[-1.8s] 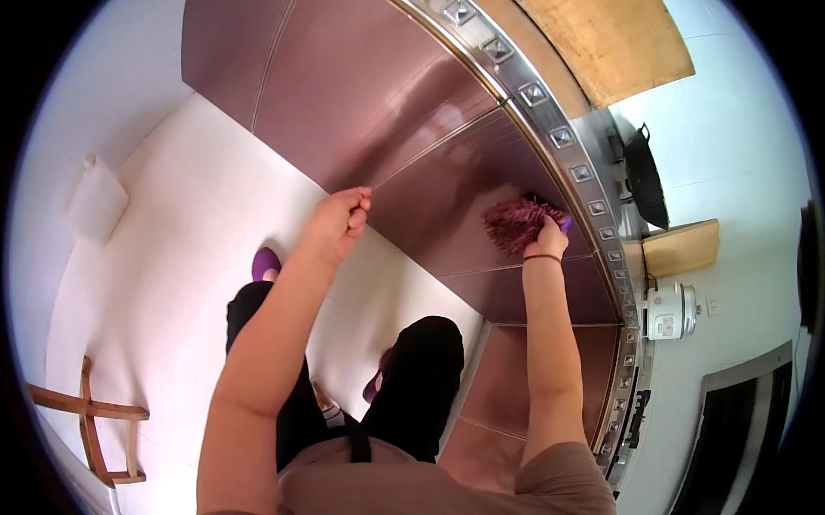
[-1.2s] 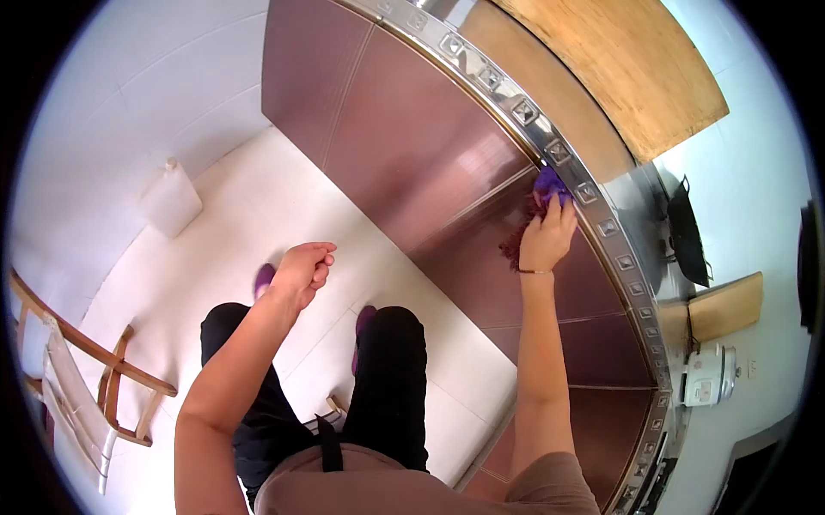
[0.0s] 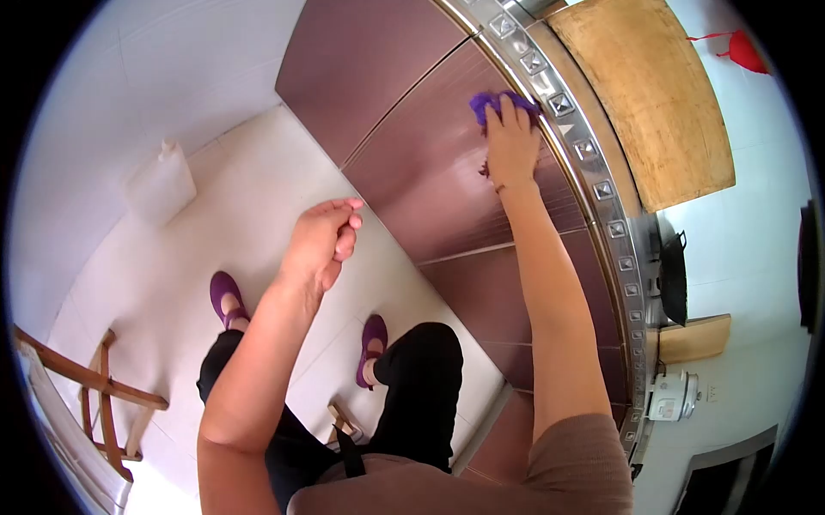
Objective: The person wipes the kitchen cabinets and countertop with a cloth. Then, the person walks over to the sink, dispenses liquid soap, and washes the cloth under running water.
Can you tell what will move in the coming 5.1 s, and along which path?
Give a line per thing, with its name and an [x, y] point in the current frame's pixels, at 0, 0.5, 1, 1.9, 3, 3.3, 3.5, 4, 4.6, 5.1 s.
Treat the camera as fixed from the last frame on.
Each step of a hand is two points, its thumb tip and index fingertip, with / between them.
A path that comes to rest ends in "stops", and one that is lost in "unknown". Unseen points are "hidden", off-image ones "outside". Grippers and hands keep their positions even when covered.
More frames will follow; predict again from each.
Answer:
purple and maroon cleaning cloth: [503, 118] [447, 167] [452, 225] [443, 228] [466, 197] [478, 86] [415, 79] [429, 205] [431, 106] [346, 164]
left hand: [348, 213]/[357, 206] [377, 218]/[387, 212] [390, 227]/[397, 222] [382, 222]/[390, 216] [403, 239]/[413, 236] [403, 239]/[414, 236] [394, 222]/[405, 218] [396, 235]/[407, 230] [434, 290]/[449, 293] [364, 283]/[376, 283]
right hand: [495, 126]/[496, 110] [437, 182]/[435, 163] [447, 238]/[441, 226] [439, 242]/[431, 231] [468, 216]/[457, 197] [481, 98]/[469, 74] [411, 91]/[401, 71] [426, 224]/[417, 207] [434, 120]/[423, 97] [342, 173]/[337, 163]

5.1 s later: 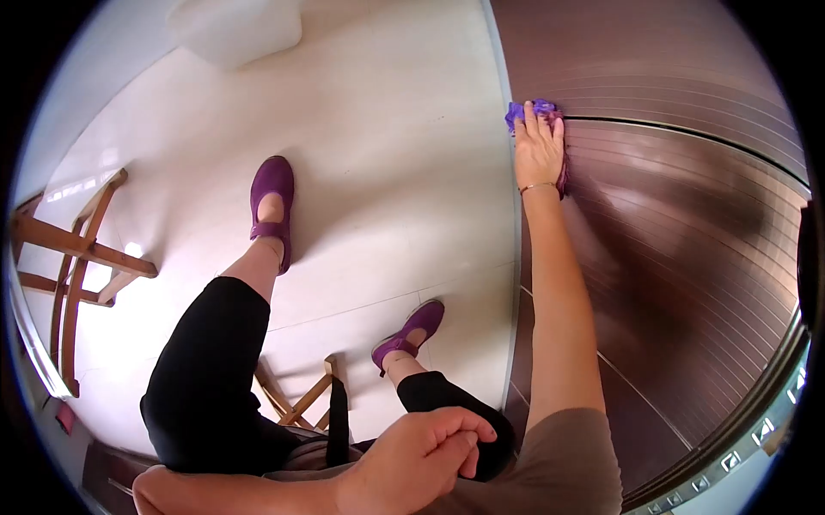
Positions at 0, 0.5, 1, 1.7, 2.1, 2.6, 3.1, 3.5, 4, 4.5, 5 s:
purple and maroon cleaning cloth: [536, 126] [525, 252] [527, 140] [537, 240] [557, 211] [655, 382] [777, 336] hidden [589, 317] [555, 150] [622, 317]
left hand: [474, 436]/[490, 443] [486, 476]/[502, 483] [500, 469]/[514, 476] [491, 502]/[502, 503] [517, 488]/[523, 491] [529, 463]/[542, 454] [539, 463]/[559, 454] [535, 478]/[559, 467] [530, 494]/[546, 490] [530, 461]/[541, 460] [525, 458]/[537, 450]
right hand: [523, 134]/[524, 114] [512, 263]/[513, 248] [513, 150]/[513, 137] [526, 249]/[525, 232] [547, 226]/[545, 204] [638, 396]/[651, 376] [762, 352]/[790, 321] unknown

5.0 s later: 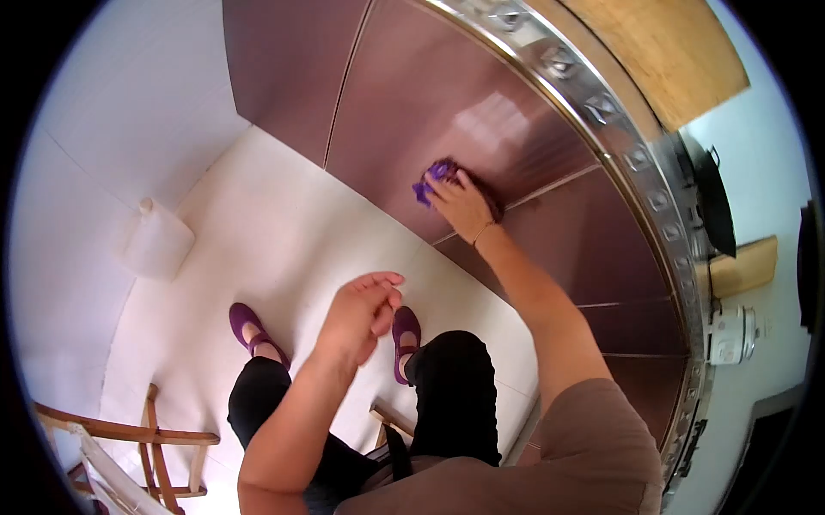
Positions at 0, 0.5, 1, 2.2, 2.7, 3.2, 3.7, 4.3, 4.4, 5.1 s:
purple and maroon cleaning cloth: [445, 184] [594, 199] [604, 266] outside [693, 248] [708, 345] [706, 324] [663, 133] [649, 102] [709, 330]
small wooden folding stool: [389, 425] [389, 425] [377, 439] [330, 400] [399, 416] stops
left hand: [388, 288]/[399, 281] [371, 384]/[376, 384] [366, 445]/[361, 443] [308, 417]/[311, 412] [301, 392]/[309, 388] [326, 327]/[337, 327] [313, 316]/[320, 309] [300, 323]/[306, 314] [302, 322]/[308, 314] [283, 309]/[290, 305]
right hand: [442, 205]/[430, 190] [585, 218]/[584, 196] [614, 279]/[604, 260] outside [679, 261]/[699, 249] [700, 351]/[716, 349] [705, 336]/[714, 327] [661, 132]/[665, 113] [630, 119]/[644, 87] [701, 340]/[718, 335]

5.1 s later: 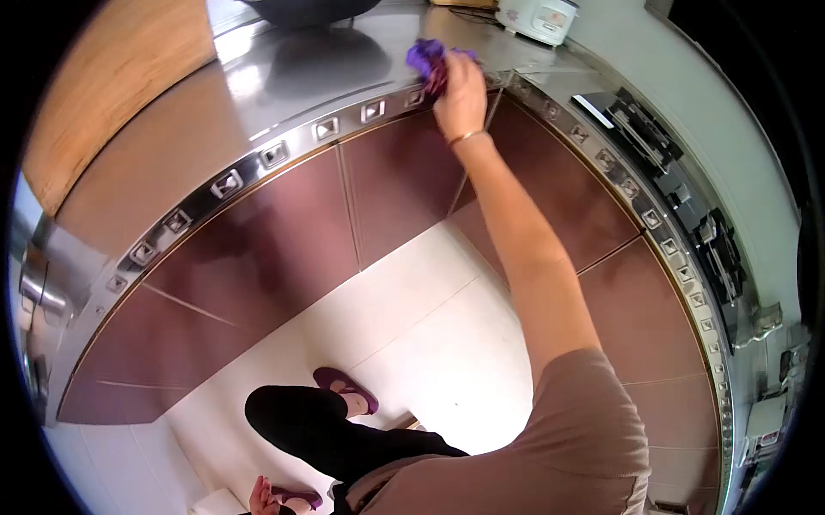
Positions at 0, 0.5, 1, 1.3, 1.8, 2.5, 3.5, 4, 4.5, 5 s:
purple and maroon cleaning cloth: [434, 67] [555, 98] [687, 240] [718, 323] [720, 322] [587, 127] [717, 362] [713, 321] [568, 116] [494, 56]
left hand: [258, 477]/[262, 469] [257, 449]/[261, 443] [265, 447]/[268, 439] [267, 448]/[267, 439] [260, 468]/[255, 456] [259, 484]/[261, 478] [260, 442]/[264, 433] [265, 451]/[266, 440] [263, 467]/[266, 460] [262, 493]/[264, 489]
right hand: [448, 83]/[448, 54] [567, 111]/[565, 95] [686, 263]/[693, 242] [713, 339]/[726, 322] [714, 334]/[727, 321] [585, 137]/[577, 109] [717, 369]/[726, 359] [728, 316]/[730, 308] [585, 126]/[584, 109] [499, 77]/[513, 63]

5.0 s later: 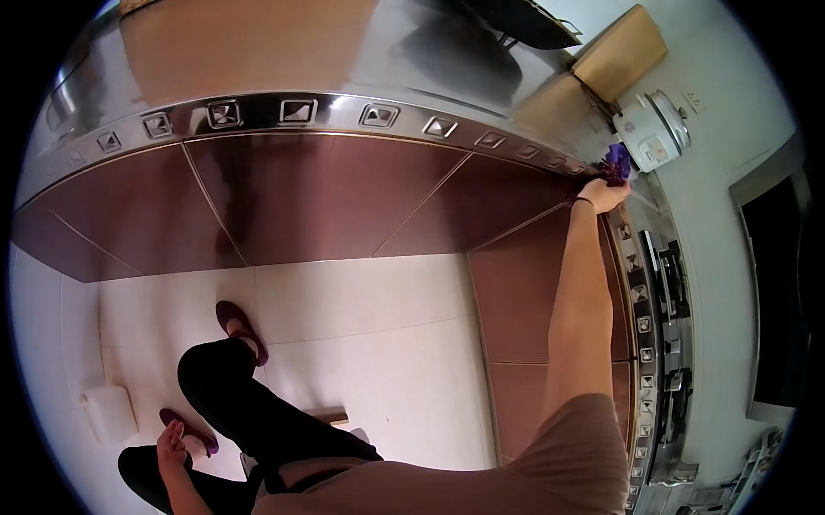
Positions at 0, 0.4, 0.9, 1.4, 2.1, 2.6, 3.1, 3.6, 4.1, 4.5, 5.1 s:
purple and maroon cleaning cloth: [615, 165] [591, 201] [585, 187] [334, 150] [32, 227] [31, 239] [86, 205] [141, 205] [129, 256] [125, 235] [135, 282]
left hand: [170, 424]/[172, 419] [172, 413]/[173, 405] [169, 412]/[171, 407] [149, 402]/[152, 392] [90, 396]/[87, 387] [68, 382]/[65, 373] [82, 381]/[80, 370] [83, 386]/[82, 375] [77, 380]/[76, 369] stops
right hand: [608, 183]/[624, 179] [590, 197]/[589, 191] [588, 186]/[600, 183] [339, 130]/[356, 101] unknown

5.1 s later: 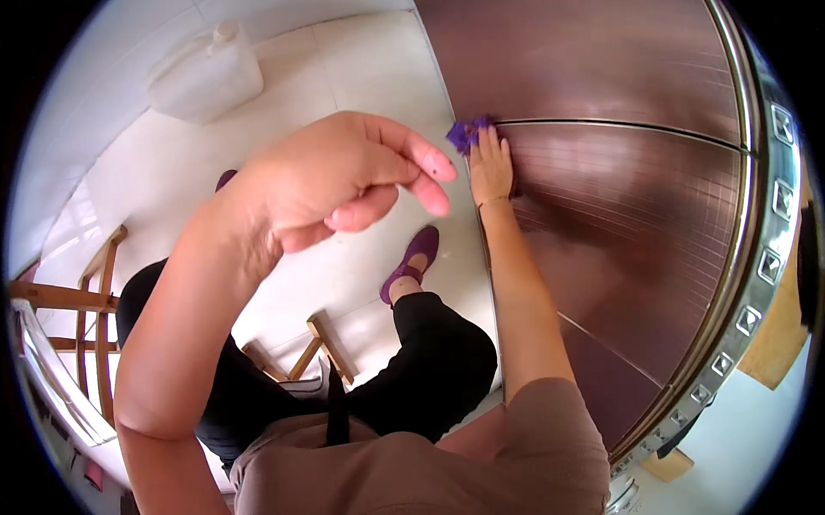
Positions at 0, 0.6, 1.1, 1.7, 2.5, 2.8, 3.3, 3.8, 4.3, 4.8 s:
purple and maroon cleaning cloth: [474, 139] [576, 278] [794, 221] hidden [768, 296] hidden hidden hidden [714, 383] [782, 250]
left hand: [409, 177]/[438, 178] [440, 202]/[475, 199] [418, 170]/[460, 164] [430, 109]/[479, 102] [370, 114]/[415, 98] [424, 142]/[474, 137] [454, 110]/[495, 109] [417, 92]/[455, 78] [356, 132]/[392, 113] [451, 152]/[494, 147]
right hand: [475, 154]/[477, 137] [569, 296]/[575, 276] unknown

